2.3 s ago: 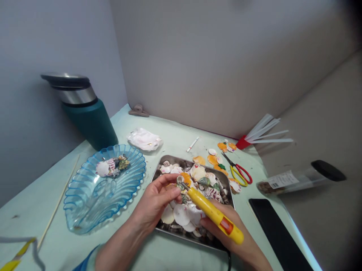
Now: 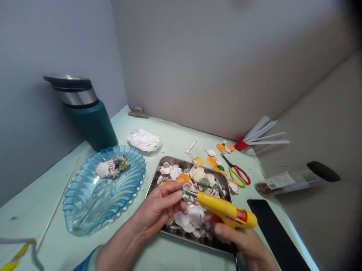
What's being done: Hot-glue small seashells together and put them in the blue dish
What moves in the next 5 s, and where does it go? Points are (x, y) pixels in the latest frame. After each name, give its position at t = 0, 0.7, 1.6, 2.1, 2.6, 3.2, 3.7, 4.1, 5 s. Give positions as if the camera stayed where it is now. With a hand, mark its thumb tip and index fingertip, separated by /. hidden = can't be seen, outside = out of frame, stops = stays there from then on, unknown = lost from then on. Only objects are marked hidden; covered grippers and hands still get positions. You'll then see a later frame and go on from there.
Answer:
yellow hot glue gun: (225, 210) (227, 213) (226, 219) (225, 217) (223, 219) (220, 220) (219, 222) (218, 222) (217, 219)
small green and white seashell cluster: (186, 191) (187, 194) (182, 186) stops
left hand: (184, 194)/(189, 185) (182, 196)/(189, 188) (181, 189)/(183, 181) (181, 189)/(182, 181) (180, 188)/(180, 180) (182, 189)/(181, 180) (182, 191)/(181, 180) stops
right hand: (216, 228)/(205, 220) (216, 231)/(207, 223) (208, 226)/(207, 227) (206, 221)/(208, 224) (204, 221)/(206, 223) (205, 221)/(208, 226) (207, 224)/(203, 220) (205, 223)/(205, 225) (203, 221)/(210, 228)

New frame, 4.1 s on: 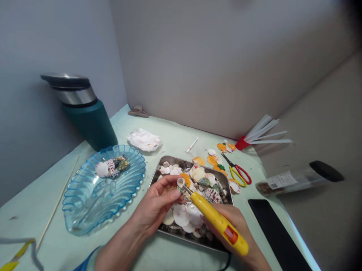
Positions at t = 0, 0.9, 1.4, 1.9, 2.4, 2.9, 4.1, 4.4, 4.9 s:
right hand: (205, 223)/(205, 225) (203, 221)/(210, 228) (202, 222)/(205, 223) (203, 221)/(207, 224) (205, 223)/(203, 218) (203, 222)/(207, 226) (205, 224)/(205, 225) (205, 220)/(206, 222) (204, 221)/(204, 221)

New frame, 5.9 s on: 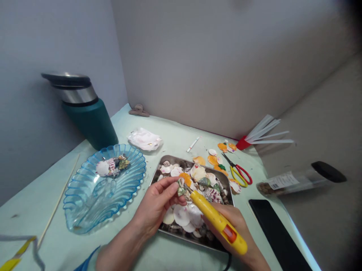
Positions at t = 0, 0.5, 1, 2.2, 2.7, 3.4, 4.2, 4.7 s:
right hand: (204, 221)/(206, 222) (204, 224)/(205, 223) (205, 223)/(205, 223) (204, 222)/(209, 228) (206, 224)/(206, 223) (205, 223)/(209, 227) (205, 222)/(205, 222) (205, 225)/(203, 223)

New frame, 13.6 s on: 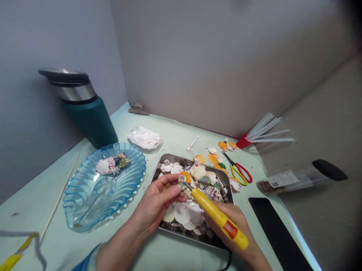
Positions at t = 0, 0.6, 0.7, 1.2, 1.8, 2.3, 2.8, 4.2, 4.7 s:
yellow hot glue gun: (218, 218) (218, 217) (218, 217) (219, 217) (218, 212) (205, 206) (192, 196) (189, 199) (189, 199)
small green and white seashell cluster: (182, 182) (182, 182) (182, 182) (183, 183) (175, 176) (174, 175) (178, 179) (183, 185) (183, 185)
left hand: (183, 186)/(182, 178) (183, 187)/(182, 179) (183, 186)/(182, 178) (183, 186)/(182, 178) (175, 179)/(173, 172) (174, 179)/(172, 172) (178, 184)/(177, 174) (183, 186)/(184, 178) (184, 187)/(185, 179)
right hand: (206, 223)/(202, 215) (206, 222)/(203, 215) (206, 220)/(203, 215) (206, 219)/(205, 219) (209, 216)/(206, 213) (215, 219)/(206, 197) (199, 204)/(199, 189) (188, 185)/(183, 189) (189, 186)/(183, 189)

